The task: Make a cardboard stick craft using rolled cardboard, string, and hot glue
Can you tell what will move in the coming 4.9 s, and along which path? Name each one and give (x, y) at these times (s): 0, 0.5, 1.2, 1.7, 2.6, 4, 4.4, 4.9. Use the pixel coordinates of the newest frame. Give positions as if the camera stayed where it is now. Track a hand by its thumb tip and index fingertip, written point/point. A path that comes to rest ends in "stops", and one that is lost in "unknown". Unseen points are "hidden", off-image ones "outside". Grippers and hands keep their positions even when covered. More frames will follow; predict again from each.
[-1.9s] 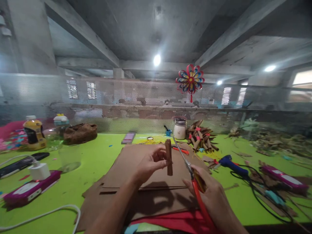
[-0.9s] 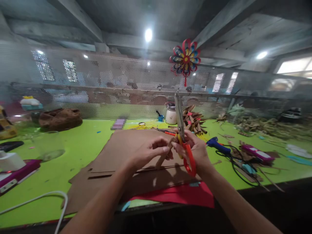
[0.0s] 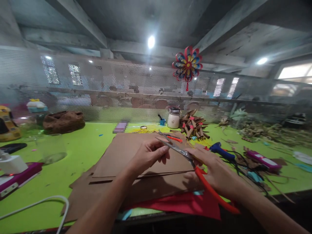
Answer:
folded brown cardboard strip: (162, 148) (163, 148) (163, 148) (156, 152) (147, 144) (150, 140) (153, 139) (157, 141)
large scissors with red and yellow handles: (195, 166) (195, 167) (200, 158) (200, 157) (201, 159) stops
left hand: (169, 148)/(170, 149) (170, 147)/(169, 156) (167, 147)/(169, 152) (161, 140)/(164, 142) (149, 136)/(151, 137) (153, 140)/(152, 139) (158, 142)/(159, 142) (161, 144)/(164, 142)
right hand: (187, 176)/(183, 155) (187, 172)/(186, 155) (193, 159)/(193, 157) (200, 158)/(198, 155) (152, 152)/(152, 156) (154, 155)/(154, 151) (154, 154)/(156, 153) (161, 139)/(161, 141)

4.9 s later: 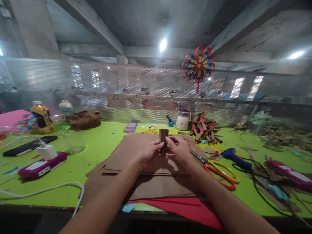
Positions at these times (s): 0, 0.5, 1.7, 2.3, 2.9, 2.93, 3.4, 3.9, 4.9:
left hand: (166, 144)/(170, 142) (169, 147)/(172, 149) (168, 144)/(172, 148) (167, 144)/(172, 147) (166, 142)/(171, 146) (166, 142)/(171, 146) (165, 144)/(167, 146) (167, 147)/(168, 141) (168, 147)/(168, 140)
right hand: (167, 139)/(167, 141) (167, 142)/(165, 146) (168, 141)/(166, 143) (168, 140)/(167, 142) (176, 133)/(170, 141) (177, 132)/(170, 141) (170, 136)/(169, 138) (169, 138)/(168, 137) (169, 140)/(170, 135)

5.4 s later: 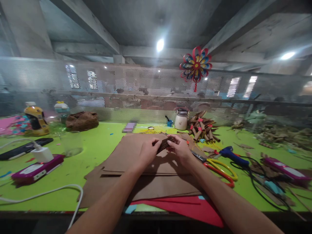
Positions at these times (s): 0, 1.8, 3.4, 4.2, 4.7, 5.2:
folded brown cardboard strip: (164, 144) (164, 149) (165, 151) (159, 146) (158, 150) (159, 148)
right hand: (168, 142)/(168, 137) (169, 145)/(166, 137) (170, 142)/(165, 141) (167, 129)/(168, 133) unknown

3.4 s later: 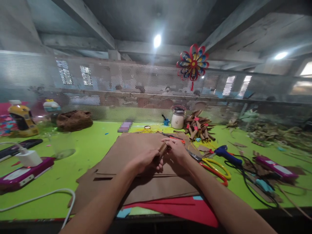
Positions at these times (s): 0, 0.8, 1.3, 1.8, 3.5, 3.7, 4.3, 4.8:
folded brown cardboard strip: (161, 153) (155, 147) (154, 151) (155, 148) (167, 144) (174, 150) (168, 190) (160, 140)
piece of yellow string: hidden hidden hidden hidden (164, 136) (170, 141) (174, 151) (178, 161)
left hand: (162, 153)/(167, 157) (157, 147)/(159, 148) (155, 148)/(157, 150) (155, 148)/(157, 149) (166, 148)/(167, 148) (171, 158)/(175, 157) (164, 188)/(170, 196) (154, 150)/(161, 150)
right hand: (166, 143)/(161, 142) (163, 129)/(164, 133) unknown

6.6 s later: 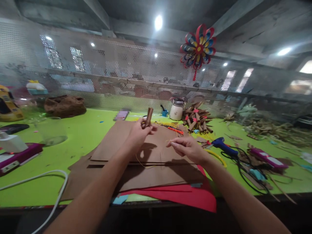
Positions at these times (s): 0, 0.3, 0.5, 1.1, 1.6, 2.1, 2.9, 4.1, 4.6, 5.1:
folded brown cardboard strip: (148, 122) (160, 135) (161, 137) (162, 137) (160, 135) (157, 130) (158, 135) (158, 136) (156, 136) (159, 137)
piece of yellow string: (161, 157) (163, 142) (162, 147) (163, 147) (168, 148) (174, 155) (156, 152) (164, 137) (158, 154) (163, 130)
left hand: (155, 126)/(150, 125) (166, 140)/(164, 139) (167, 144)/(165, 146) (170, 146)/(166, 148) (167, 142)/(164, 142) (164, 138)/(162, 139) (165, 143)/(163, 143) (162, 135)/(167, 136) (158, 136)/(162, 135) (161, 137)/(167, 137)
right hand: (172, 145)/(167, 149) (171, 145)/(169, 150) (170, 146)/(168, 150) (170, 144)/(169, 146) (181, 131)/(181, 136) (195, 170)/(196, 169) (167, 142)/(171, 146) (173, 134)/(172, 138) (172, 137)/(169, 140) (166, 125)/(166, 129)

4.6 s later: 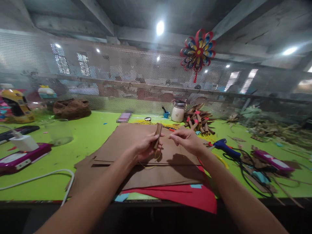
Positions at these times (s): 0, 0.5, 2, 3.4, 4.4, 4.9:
folded brown cardboard strip: (157, 137) (159, 138) (163, 141) (161, 140) (162, 138) (157, 134)
piece of yellow string: (159, 155) (164, 130) (172, 128) (166, 129) (172, 128) (165, 130)
left hand: (159, 137)/(163, 136) (162, 138)/(168, 138) (166, 139)/(171, 142) (164, 138)/(169, 141) (164, 136)/(168, 141) (160, 134)/(164, 134)
right hand: (172, 137)/(170, 140) (167, 126)/(167, 130) (176, 125)/(177, 130) (169, 132)/(166, 129) (175, 127)/(175, 131) (166, 133)/(167, 139)

